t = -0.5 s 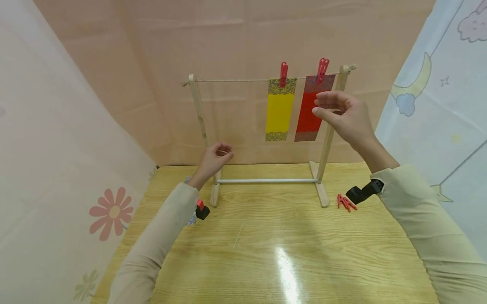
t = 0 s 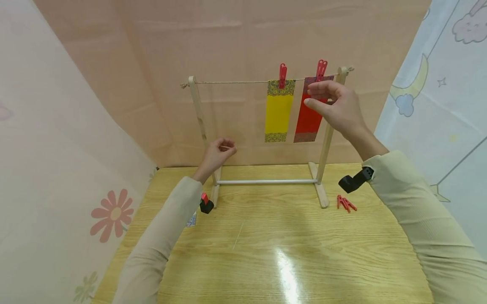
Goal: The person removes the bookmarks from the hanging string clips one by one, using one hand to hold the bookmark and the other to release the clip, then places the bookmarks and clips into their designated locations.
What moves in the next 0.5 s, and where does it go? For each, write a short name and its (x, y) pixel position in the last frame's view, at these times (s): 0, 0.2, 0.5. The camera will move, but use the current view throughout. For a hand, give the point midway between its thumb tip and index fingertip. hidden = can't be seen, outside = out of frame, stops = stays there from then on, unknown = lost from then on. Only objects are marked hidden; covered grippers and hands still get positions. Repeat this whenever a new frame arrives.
right hand: (313, 93) (311, 89) (307, 84)

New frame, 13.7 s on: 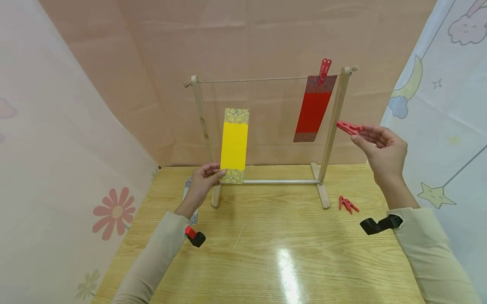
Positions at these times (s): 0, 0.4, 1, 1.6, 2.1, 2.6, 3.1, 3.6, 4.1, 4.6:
yellow bookmark with patterned ends: (234, 146) (232, 149) (228, 156) (223, 162) (220, 165) (215, 171) (210, 175) (199, 183) (192, 187) (190, 190)
red plastic clothespin: (350, 128) (351, 133) (353, 142) (354, 151) (358, 157) (358, 164) (359, 171) (359, 177) (357, 183) (359, 189)
left hand: (226, 169) (224, 173) (221, 180) (216, 186) (213, 189) (209, 195) (206, 199) (195, 208) (189, 211) (184, 212)
right hand: (364, 133) (366, 138) (366, 147) (366, 156) (370, 163) (369, 171) (372, 178) (371, 183) (369, 189) (370, 195)

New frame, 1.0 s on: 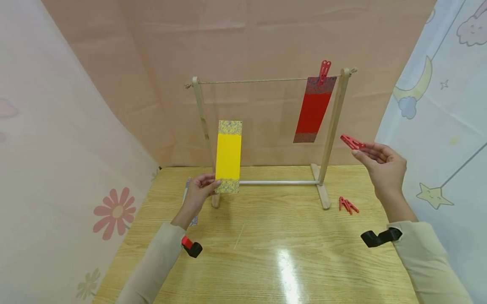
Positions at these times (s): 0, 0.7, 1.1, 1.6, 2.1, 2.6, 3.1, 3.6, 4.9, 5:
yellow bookmark with patterned ends: (228, 156) (223, 163) (220, 166) (215, 171) (211, 175) (200, 183) (193, 187) (190, 190) (188, 197) (188, 197)
red plastic clothespin: (352, 143) (354, 152) (357, 158) (358, 164) (359, 172) (359, 177) (357, 183) (359, 189) (356, 199) (356, 200)
left hand: (221, 180) (217, 186) (213, 190) (209, 195) (206, 200) (195, 208) (190, 211) (184, 212) (181, 216) (181, 216)
right hand: (366, 148) (366, 157) (369, 163) (369, 171) (371, 178) (371, 183) (368, 189) (370, 195) (365, 206) (365, 207)

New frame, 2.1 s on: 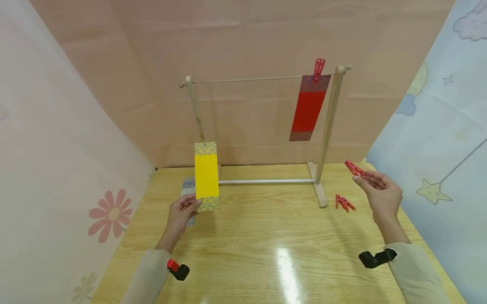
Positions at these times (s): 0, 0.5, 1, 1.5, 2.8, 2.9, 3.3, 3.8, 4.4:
yellow bookmark with patterned ends: (207, 176) (196, 184) (189, 188) (187, 191) (185, 198) (184, 198) (184, 199) (185, 200) (187, 203)
red plastic clothespin: (355, 170) (354, 175) (353, 181) (355, 187) (352, 197) (352, 198) (352, 201) (347, 203) (345, 203)
left hand: (202, 200) (191, 209) (186, 211) (181, 213) (178, 217) stops
right hand: (367, 176) (367, 181) (364, 187) (366, 193) (361, 204) (361, 205) (361, 208) (356, 209) (354, 211)

